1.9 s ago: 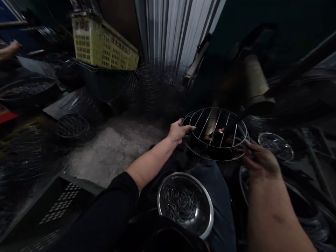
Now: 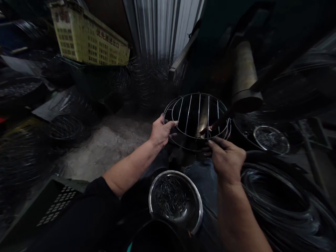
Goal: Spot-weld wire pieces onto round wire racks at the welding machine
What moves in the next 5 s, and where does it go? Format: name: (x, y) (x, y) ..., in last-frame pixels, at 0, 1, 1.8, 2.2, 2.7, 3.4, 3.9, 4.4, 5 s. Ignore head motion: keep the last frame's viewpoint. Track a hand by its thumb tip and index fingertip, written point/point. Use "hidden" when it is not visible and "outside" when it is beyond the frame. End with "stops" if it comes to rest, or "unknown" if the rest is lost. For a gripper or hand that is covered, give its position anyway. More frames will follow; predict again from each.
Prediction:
round wire rack: (197, 121) (199, 118) (202, 116) (202, 117) (203, 119) (202, 122) (204, 120) (202, 116) (204, 114)
left hand: (180, 121)/(173, 118) (182, 115)/(176, 109) (184, 111)/(180, 107) (184, 111)/(179, 108) unknown
right hand: (207, 139)/(207, 138) (205, 138)/(209, 141) (204, 137)/(209, 138) (205, 135)/(209, 136) (210, 139)/(212, 139) (183, 197)/(176, 194) (208, 141)/(207, 140) (205, 137)/(207, 139) (206, 137)/(209, 138)

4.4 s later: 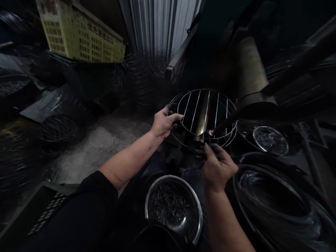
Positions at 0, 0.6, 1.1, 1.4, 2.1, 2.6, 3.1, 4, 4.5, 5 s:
short wire piece: hidden hidden hidden hidden hidden hidden hidden (206, 160) (204, 141) (204, 141)
right hand: (205, 143)/(208, 144) (206, 143)/(210, 143) (205, 143)/(208, 145) (205, 142)/(209, 143) (207, 139)/(210, 139) (209, 145)/(212, 143) (175, 197)/(171, 197) (210, 162)/(209, 158) (206, 141)/(207, 141) (205, 143)/(207, 143)

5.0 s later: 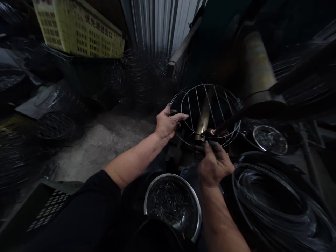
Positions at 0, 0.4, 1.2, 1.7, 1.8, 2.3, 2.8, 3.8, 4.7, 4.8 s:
round wire rack: (206, 115) (207, 115) (209, 121) (205, 120) (204, 120) (206, 123) (207, 123) (209, 117) stops
short wire piece: hidden hidden hidden hidden hidden hidden (207, 148) (208, 138) stops
right hand: (207, 142)/(209, 142) (209, 138)/(211, 139) (213, 141)/(210, 140) (176, 197)/(173, 197) (179, 198)/(175, 198) (181, 200)/(174, 199) (210, 151)/(205, 148) (209, 139)/(211, 139) (209, 141)/(208, 142) (210, 141)/(208, 142)

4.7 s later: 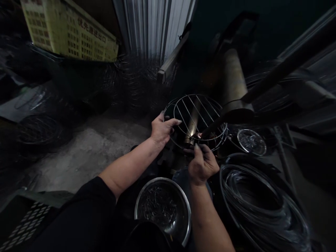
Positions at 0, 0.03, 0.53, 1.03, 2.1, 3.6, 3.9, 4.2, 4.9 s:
right hand: (197, 145)/(196, 145) (197, 145)/(196, 145) (198, 142)/(198, 142) (196, 146)/(197, 145) (160, 200)/(155, 198) (194, 145)/(195, 146) stops

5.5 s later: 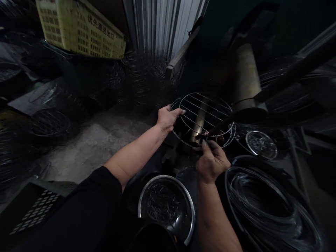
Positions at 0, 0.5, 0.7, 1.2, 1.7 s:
left hand: (184, 110)/(179, 111) (184, 111)/(179, 111) (184, 110)/(179, 111) (186, 108)/(181, 108) (181, 106)/(172, 103)
right hand: (204, 140)/(204, 140) (202, 143)/(204, 143) (203, 143)/(204, 144) (210, 158)/(212, 153) (174, 209)/(170, 208)

